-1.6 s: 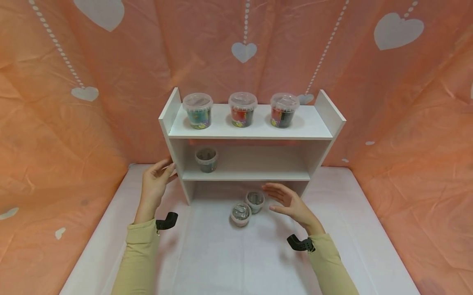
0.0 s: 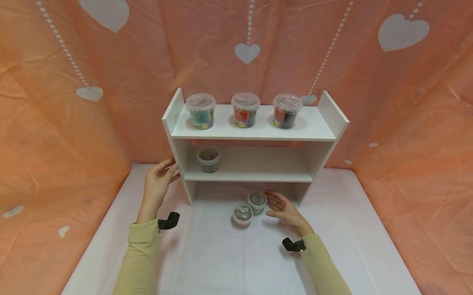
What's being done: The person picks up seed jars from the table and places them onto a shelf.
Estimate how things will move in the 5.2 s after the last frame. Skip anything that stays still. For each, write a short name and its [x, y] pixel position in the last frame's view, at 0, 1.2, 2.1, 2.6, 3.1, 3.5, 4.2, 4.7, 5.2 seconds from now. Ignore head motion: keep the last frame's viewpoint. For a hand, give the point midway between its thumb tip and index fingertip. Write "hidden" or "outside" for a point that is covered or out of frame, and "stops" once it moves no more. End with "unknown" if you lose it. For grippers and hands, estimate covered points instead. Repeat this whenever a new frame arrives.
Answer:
small clear seed jar with green label: [256, 202] [258, 202] [268, 205] [273, 206] [274, 206] [273, 205] [271, 202] [267, 198] [262, 193]
right hand: [264, 202] [256, 201] [267, 205] [273, 206] [274, 206] [272, 205] [271, 202] [267, 197] [262, 192]

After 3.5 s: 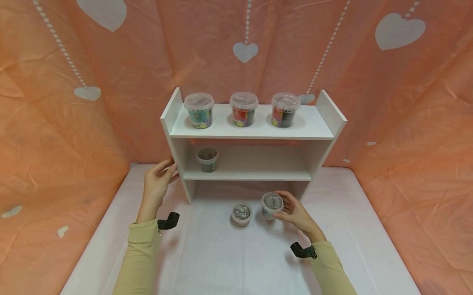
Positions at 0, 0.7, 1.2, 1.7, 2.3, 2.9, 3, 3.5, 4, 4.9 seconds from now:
small clear seed jar with green label: [272, 204] [269, 201] [266, 197] [261, 192] [257, 181] [250, 171] [250, 170] [249, 167] [248, 165] [245, 161]
right hand: [271, 204] [269, 201] [266, 196] [261, 190] [256, 179] [249, 168] [249, 167] [248, 164] [247, 161] [245, 157]

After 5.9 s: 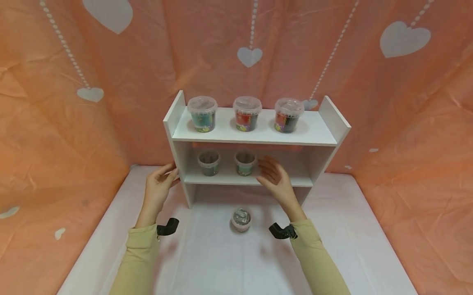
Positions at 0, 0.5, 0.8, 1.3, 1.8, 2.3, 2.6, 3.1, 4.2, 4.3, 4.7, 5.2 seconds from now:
small clear seed jar with pink label: [241, 220] [241, 220] [241, 220] [241, 220] [241, 220] [243, 218] [243, 218] [243, 219] [260, 217] [263, 215] [269, 211] [271, 206]
left hand: [175, 166] [175, 168] [175, 168] [175, 168] [176, 169] [174, 164] [172, 160] stops
right hand: [258, 168] [257, 196] [253, 205] [249, 209] [246, 213] [242, 217] [241, 218] [239, 218] [257, 216] [260, 214] [265, 210] [267, 206]

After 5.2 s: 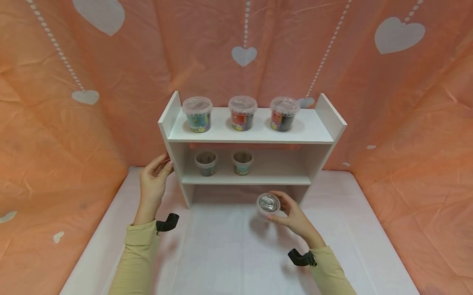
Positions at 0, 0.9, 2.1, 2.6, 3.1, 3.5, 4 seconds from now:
small clear seed jar with pink label: [268, 206] [275, 188] [273, 170] [274, 166] stops
right hand: [265, 205] [273, 187] [271, 167] [272, 161] stops

